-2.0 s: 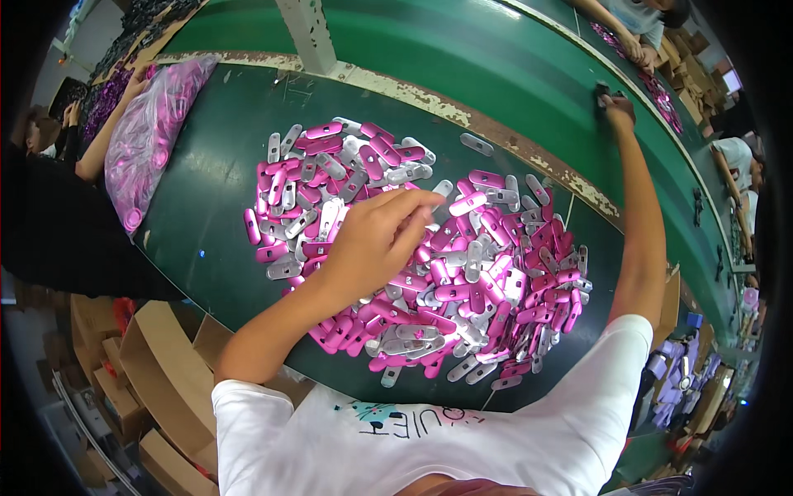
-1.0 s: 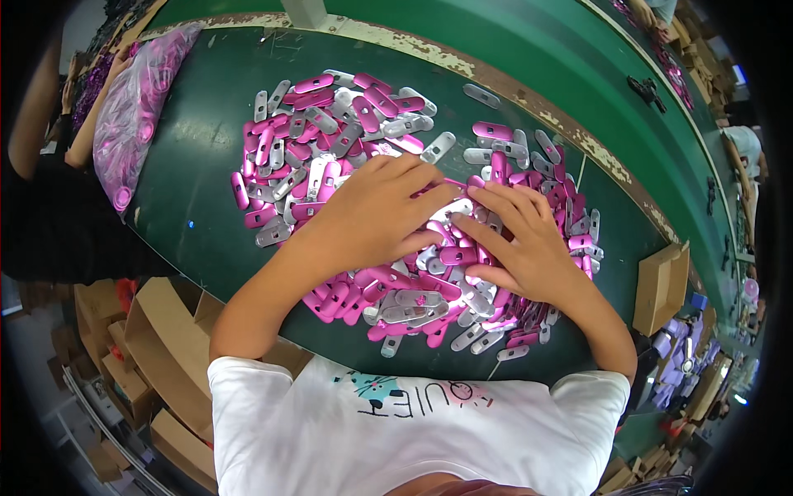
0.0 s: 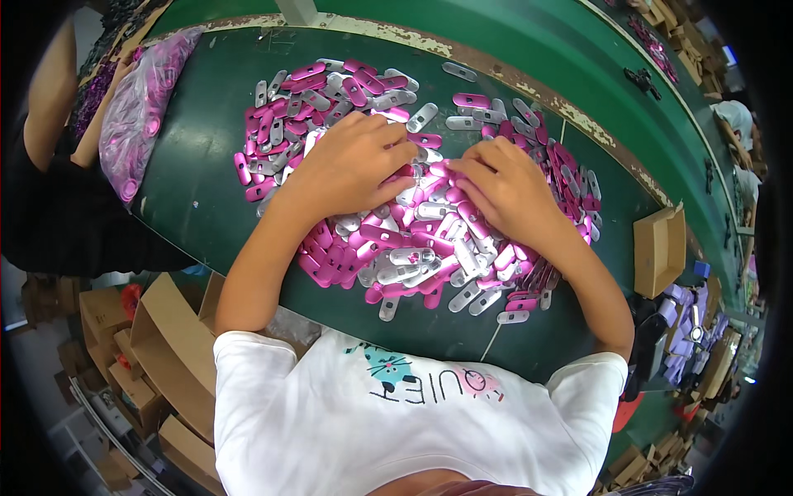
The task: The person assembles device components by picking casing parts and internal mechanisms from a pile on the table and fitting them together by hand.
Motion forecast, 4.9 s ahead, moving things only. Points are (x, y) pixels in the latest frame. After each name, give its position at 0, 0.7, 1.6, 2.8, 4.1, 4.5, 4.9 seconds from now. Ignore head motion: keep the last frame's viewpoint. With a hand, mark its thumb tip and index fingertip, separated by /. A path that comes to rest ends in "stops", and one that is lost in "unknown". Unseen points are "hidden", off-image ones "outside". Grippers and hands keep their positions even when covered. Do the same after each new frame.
pink and silver oval casing: hidden hidden hidden (434, 148) (447, 169) (450, 174) (450, 181)
left hand: (404, 180)/(405, 159) (386, 159)/(396, 142) (402, 177)/(398, 158) (418, 154)/(419, 142) (443, 166)/(446, 144) (447, 169)/(448, 149) (449, 174)/(451, 158)
right hand: (470, 187)/(457, 170) (439, 167)/(436, 159) (448, 171)/(448, 159) (475, 169)/(471, 155) (466, 176)/(466, 161) (462, 187)/(471, 173) (463, 182)/(469, 176)

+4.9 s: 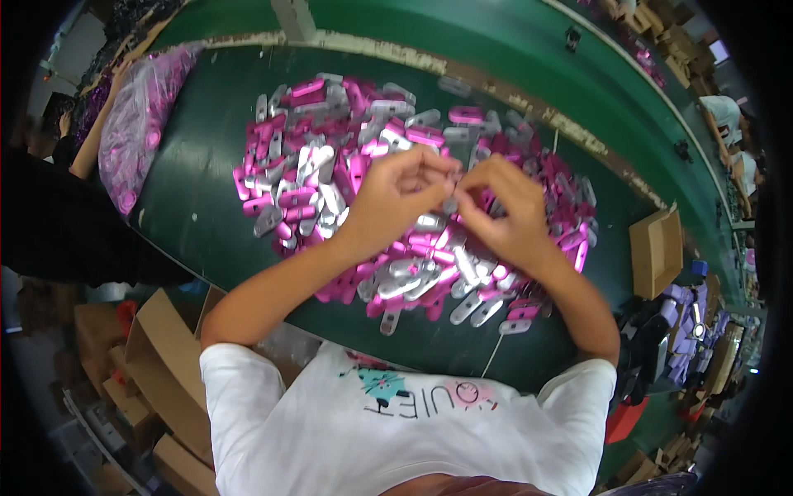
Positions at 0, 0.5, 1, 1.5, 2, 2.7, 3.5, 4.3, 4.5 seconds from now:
pink and silver oval casing: (451, 193) hidden hidden hidden (469, 189) hidden hidden hidden hidden
left hand: (450, 187)/(451, 172) (435, 198)/(442, 175) (443, 196)/(440, 145) (462, 200)/(460, 192) (464, 203)/(449, 200) (444, 179)/(429, 179) (450, 221)/(437, 226) stops
right hand: (463, 195)/(469, 188) (443, 202)/(448, 185) (455, 190)/(454, 181) (470, 193)/(475, 179) (506, 156)/(509, 107) (590, 123)/(592, 118) (605, 123)/(603, 118) (610, 119)/(601, 133) (604, 116)/(597, 131)

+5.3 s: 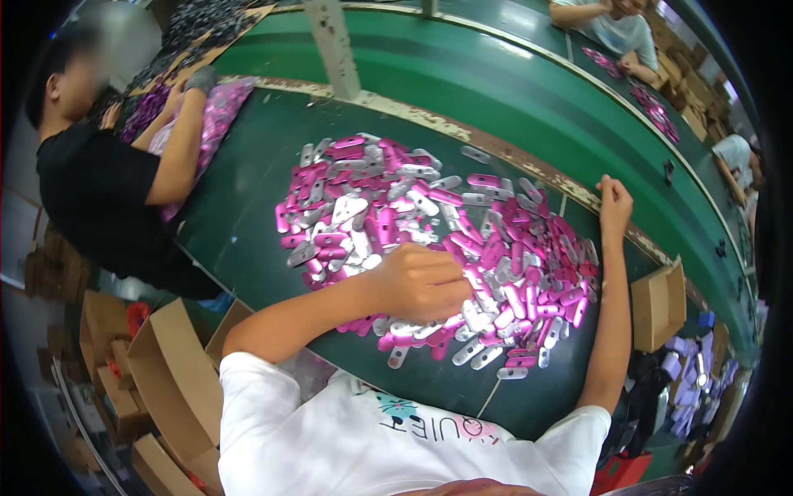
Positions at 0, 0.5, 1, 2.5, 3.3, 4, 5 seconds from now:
left hand: (460, 290)/(451, 292) (445, 271)/(449, 270) (444, 268)/(449, 264) (446, 264)/(452, 262) (408, 250)/(425, 236) (445, 273)/(451, 269) (440, 252)/(441, 248)
right hand: (606, 176)/(601, 188) (597, 182)/(592, 192) (588, 179)/(584, 189) (614, 177)/(601, 182) unknown

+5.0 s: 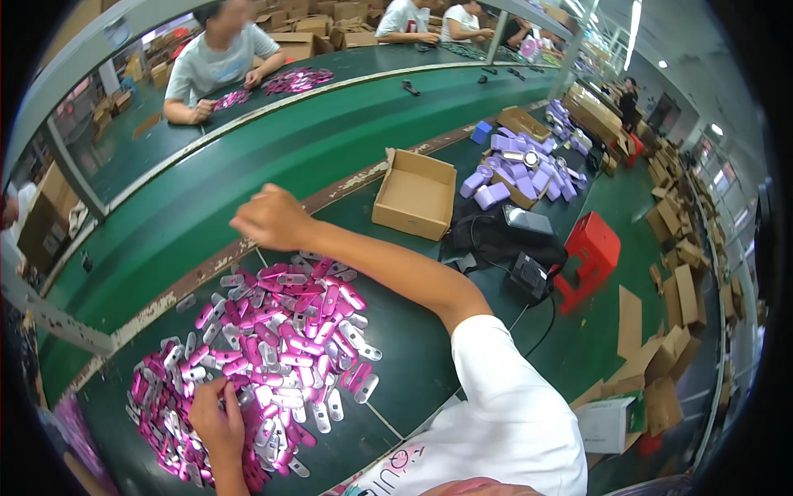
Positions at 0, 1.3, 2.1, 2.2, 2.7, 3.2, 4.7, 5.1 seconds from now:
left hand: (229, 388)/(224, 386) (230, 392)/(225, 389) (233, 394)/(226, 390) (233, 395)/(228, 391) (238, 400)/(234, 396) (248, 391)/(237, 393) (237, 381)/(226, 385) (238, 377)/(227, 379)
right hand: (238, 228)/(246, 224) (281, 206)/(288, 207) (280, 208)/(286, 207) unknown

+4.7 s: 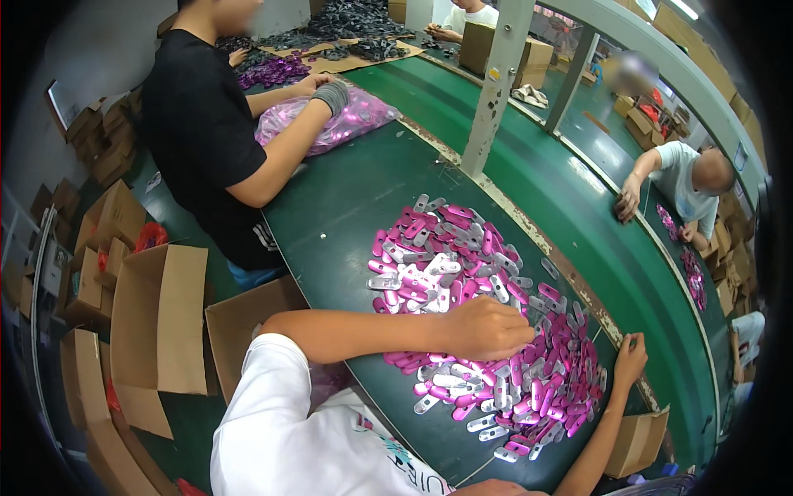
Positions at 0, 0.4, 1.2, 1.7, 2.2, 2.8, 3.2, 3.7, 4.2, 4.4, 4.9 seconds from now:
left hand: (520, 345)/(516, 336) (524, 347)/(521, 336) (522, 336)/(519, 327) (523, 328)/(522, 321) (525, 320)/(522, 312) (524, 324)/(525, 318) (523, 329)/(520, 322) (519, 331)/(521, 326) (516, 309)/(520, 302) (517, 310)/(524, 299) (516, 318)/(522, 308)
right hand: (631, 335)/(631, 341) (631, 333)/(632, 339) (632, 331)/(632, 336) (634, 326)/(634, 329) (637, 331)/(636, 335) (646, 335)/(643, 334) stops

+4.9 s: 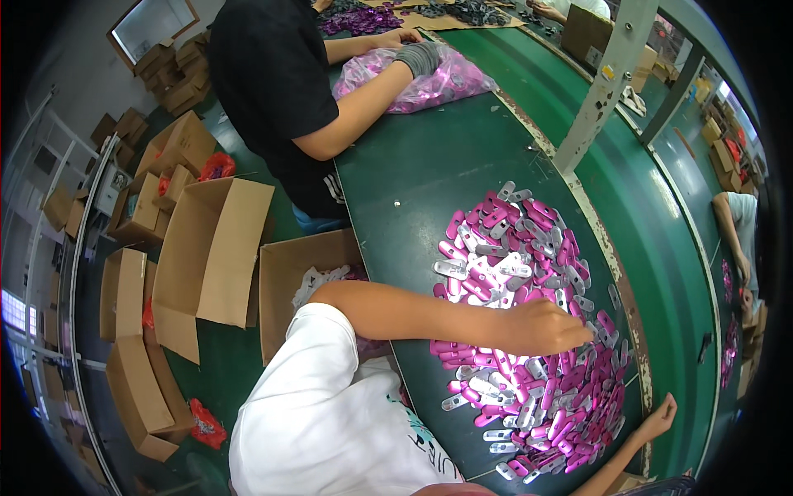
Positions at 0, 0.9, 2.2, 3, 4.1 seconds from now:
left hand: (568, 342)/(578, 335) (566, 358)/(565, 349) (577, 340)/(573, 330) (572, 356)/(573, 345) (567, 370)/(568, 360)

